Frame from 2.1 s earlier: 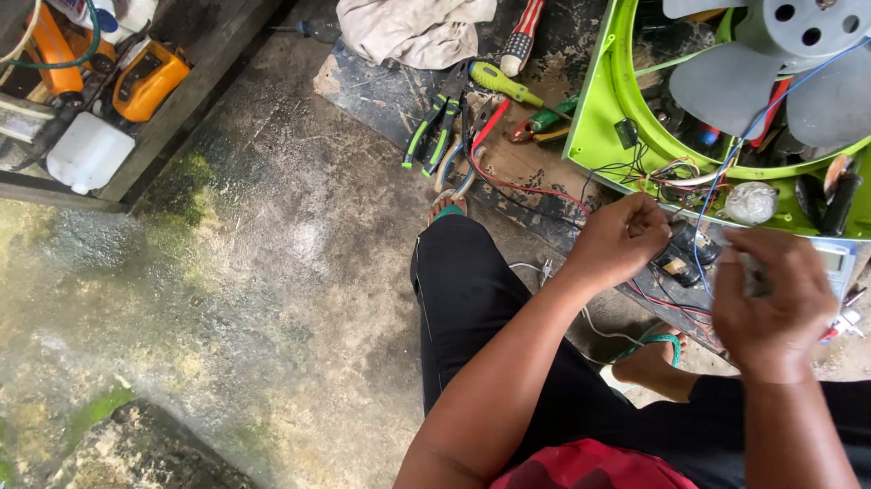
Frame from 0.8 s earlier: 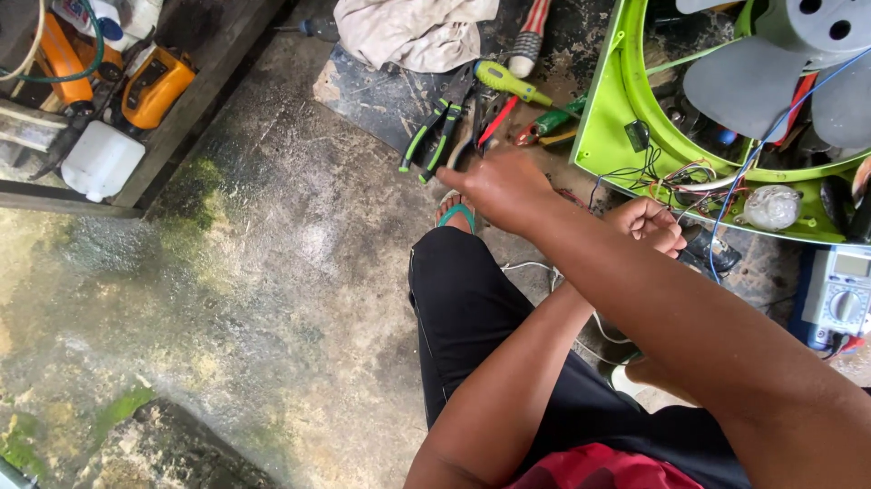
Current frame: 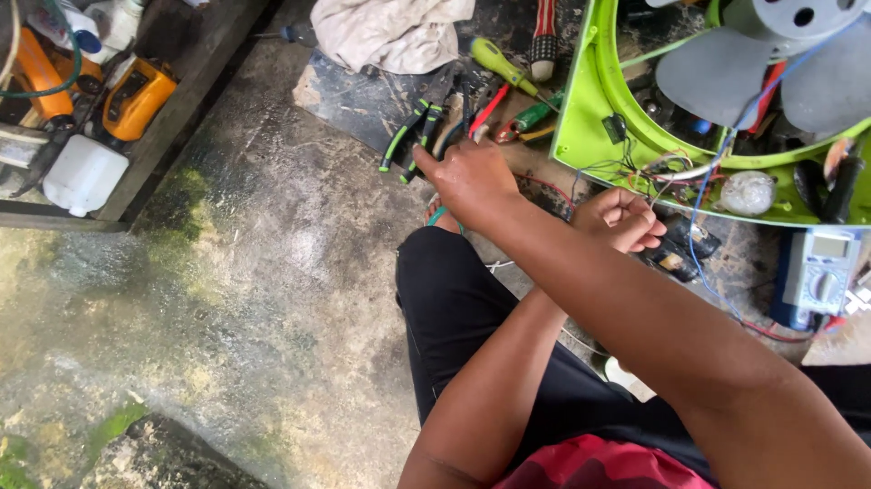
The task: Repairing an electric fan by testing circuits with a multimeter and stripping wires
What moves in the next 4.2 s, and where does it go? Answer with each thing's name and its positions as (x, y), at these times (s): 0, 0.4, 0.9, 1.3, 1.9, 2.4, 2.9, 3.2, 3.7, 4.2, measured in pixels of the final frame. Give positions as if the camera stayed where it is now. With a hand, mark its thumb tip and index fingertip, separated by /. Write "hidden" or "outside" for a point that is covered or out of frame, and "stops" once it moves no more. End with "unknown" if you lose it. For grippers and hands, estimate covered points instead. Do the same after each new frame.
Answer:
green electric fan housing: (721, 95) (721, 95) (721, 95) (721, 95) (721, 95) (813, 133) (805, 166) (778, 162) (851, 200) (834, 194)
yellow-handled tin snips: hidden hidden hidden (616, 191) (616, 191) (616, 191) (616, 191) (616, 191) (616, 191) (643, 200)
thin white wire: (651, 204) (633, 215) (626, 238) (633, 248) (618, 231) (618, 226) (621, 229) (630, 231) (644, 236) (632, 225)
black fan switch block: (683, 249) (683, 249) (683, 249) (707, 243) (750, 261) (714, 286) stops
left hand: (651, 217)/(647, 215) (640, 218)/(634, 210) (636, 220)/(631, 219) (643, 232)/(635, 233) (619, 214)/(612, 213) (622, 221)/(609, 226) (624, 234)/(620, 228) (631, 244)/(625, 237) (654, 252)/(634, 242) (641, 244)/(623, 241)
right hand: (448, 164)/(416, 147) (587, 313)/(571, 302) (710, 303)/(748, 268) (676, 279)/(725, 213) (700, 275)/(763, 230) (753, 248)/(793, 226) (791, 257)/(841, 232) (752, 258)/(804, 232) (586, 247)/(596, 246) (626, 238)/(660, 212)

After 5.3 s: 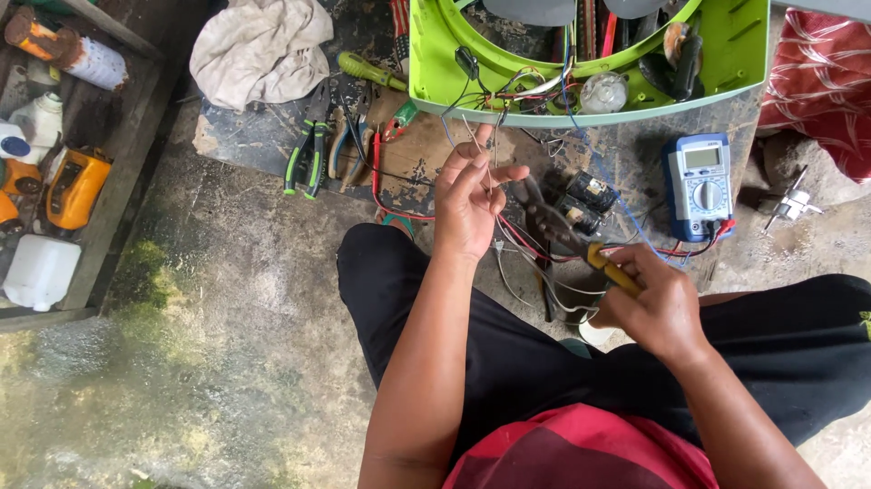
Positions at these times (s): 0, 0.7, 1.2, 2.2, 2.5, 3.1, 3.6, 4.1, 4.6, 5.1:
yellow-handled tin snips: (561, 234) (594, 241) (649, 223) (608, 202) (586, 218) (833, 172) (675, 252) (608, 238) (605, 221) (612, 215)
thin white wire: (483, 156) (496, 170) (497, 182) (553, 224) (555, 222) (542, 231) (530, 231) (558, 216) (586, 214) (568, 208)
left hand: (483, 159)/(480, 163) (498, 165)/(490, 171) (497, 174)/(495, 173) (554, 242)/(553, 236) (552, 235)/(547, 234) (537, 239)/(535, 228) (536, 236)/(534, 233) (557, 227)/(550, 231) (580, 236)/(570, 239) (564, 233)/(563, 225)
right hand: (613, 295)/(604, 263) (629, 318)/(637, 280) (673, 306)/(688, 272) (637, 285)/(652, 262) (625, 292)/(635, 267) (815, 279)/(838, 236) (668, 361)/(692, 311) (620, 324)/(638, 303) (631, 301)/(636, 271) (636, 275)/(644, 193)

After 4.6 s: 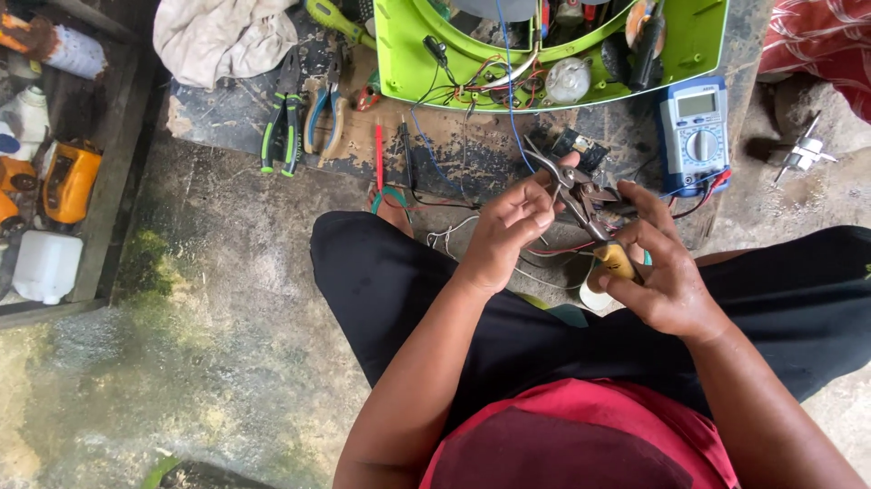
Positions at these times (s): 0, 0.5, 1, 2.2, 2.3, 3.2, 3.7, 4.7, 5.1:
yellow-handled tin snips: (582, 201) (592, 194) (582, 219) (572, 228) (572, 229) (571, 231) (568, 241) (572, 241) (569, 232)
thin white wire: (553, 198) (538, 191) (512, 186) (517, 201) (518, 201) (520, 213) (526, 204) (520, 196) (526, 205)
left hand: (547, 222)/(538, 225) (535, 217)/(534, 209) (513, 197)/(516, 193) (522, 211)/(527, 212) (522, 211)/(529, 209) (517, 208)/(527, 218) (523, 208)/(536, 219) (518, 204)/(525, 203) (524, 214)/(528, 216)
right hand: (608, 284)/(613, 253) (614, 256)/(621, 171) (604, 276)/(610, 201) (596, 283)/(612, 210) (595, 286)/(613, 207) (598, 287)/(606, 211) (586, 312)/(574, 240) (586, 304)/(591, 229) (589, 294)/(601, 215)

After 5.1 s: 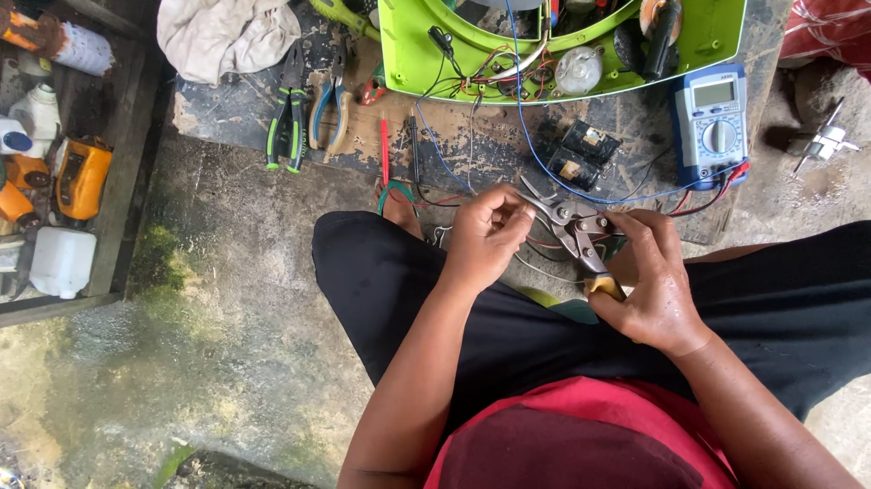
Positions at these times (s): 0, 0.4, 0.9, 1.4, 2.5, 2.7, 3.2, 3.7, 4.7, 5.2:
yellow-handled tin snips: (574, 231) (573, 232) (577, 239) (578, 242) (517, 139) (507, 139) stops
thin white wire: (531, 202) (533, 206) (539, 206) (543, 209) (501, 177) (513, 180) (532, 193) (520, 192) (538, 203) (539, 204)
thin blue wire: (528, 140) (528, 140) (528, 140) (528, 140) (528, 140) (528, 140) (540, 206) (530, 202) stops
left hand: (529, 211)/(532, 213) (531, 215)/(535, 219) (532, 218)/(542, 233) (537, 217)/(548, 226) (500, 197)/(511, 198) (509, 201)/(523, 203) (525, 204)/(533, 218) (516, 208)/(525, 210) (529, 217)/(533, 218) (531, 215)/(533, 218)
right hand: (595, 293)/(608, 213) (589, 291)/(603, 218) (594, 294)/(599, 221) (593, 313)/(583, 244) (541, 190)/(555, 119) (530, 193)/(546, 129) (538, 160)/(544, 183) (631, 153)/(631, 152) (549, 197)/(545, 192) (547, 200)/(549, 198)

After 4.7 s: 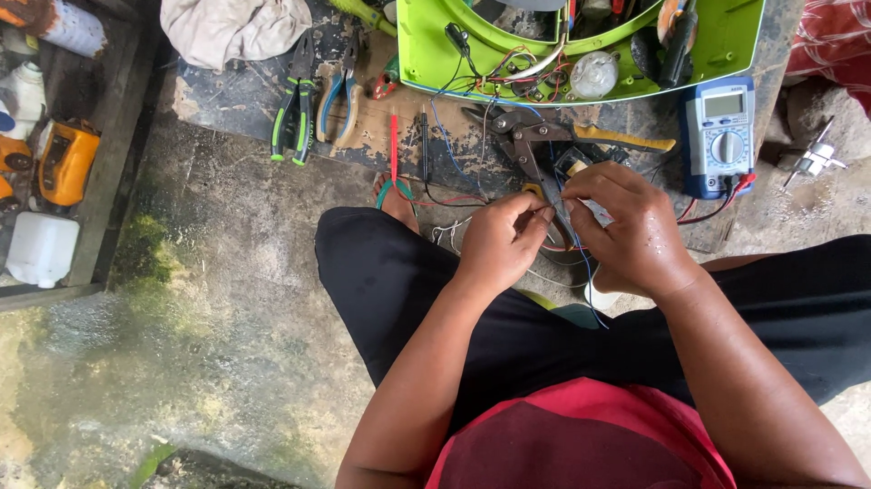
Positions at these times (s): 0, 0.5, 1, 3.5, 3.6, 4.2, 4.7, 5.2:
thin white wire: (555, 206) (556, 207) (566, 204) (508, 182) (487, 167) (480, 156) (491, 171) (530, 189)
left hand: (545, 220)/(549, 221) (547, 218)/(549, 221) (559, 212)/(566, 218) (495, 201)/(509, 210) (481, 190)/(495, 193) (477, 172)/(491, 173) (498, 183)/(514, 167) (545, 214)/(546, 205)
right hand: (568, 200)/(563, 195) (565, 203)/(567, 201) (582, 198)/(581, 197) unknown

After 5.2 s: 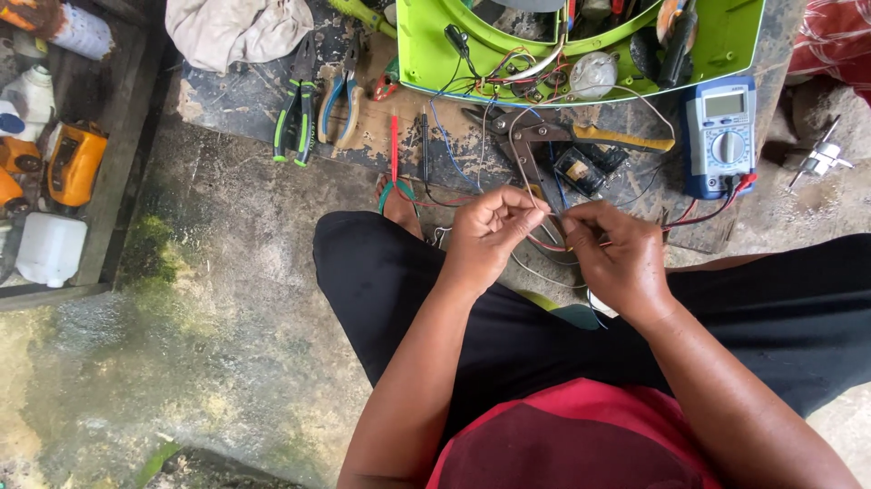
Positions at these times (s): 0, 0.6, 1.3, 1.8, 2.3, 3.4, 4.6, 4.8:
thin white wire: (528, 190) (534, 206) (535, 215) (567, 240) (565, 240) (538, 218) (453, 209) (477, 206)
left hand: (543, 215)/(544, 206) (534, 212)/(532, 212) (530, 201)/(531, 207) (564, 234)/(561, 232) (548, 246)/(562, 239) (533, 221)/(540, 219) (250, 261)/(243, 256) (252, 308)/(244, 307)
right hand: (569, 219)/(565, 223) (554, 254)/(546, 249) (577, 240)/(568, 237) (573, 243)/(567, 239) (576, 244)/(572, 238) (543, 234)/(541, 214) (594, 168)/(590, 174) (589, 143)/(591, 147)

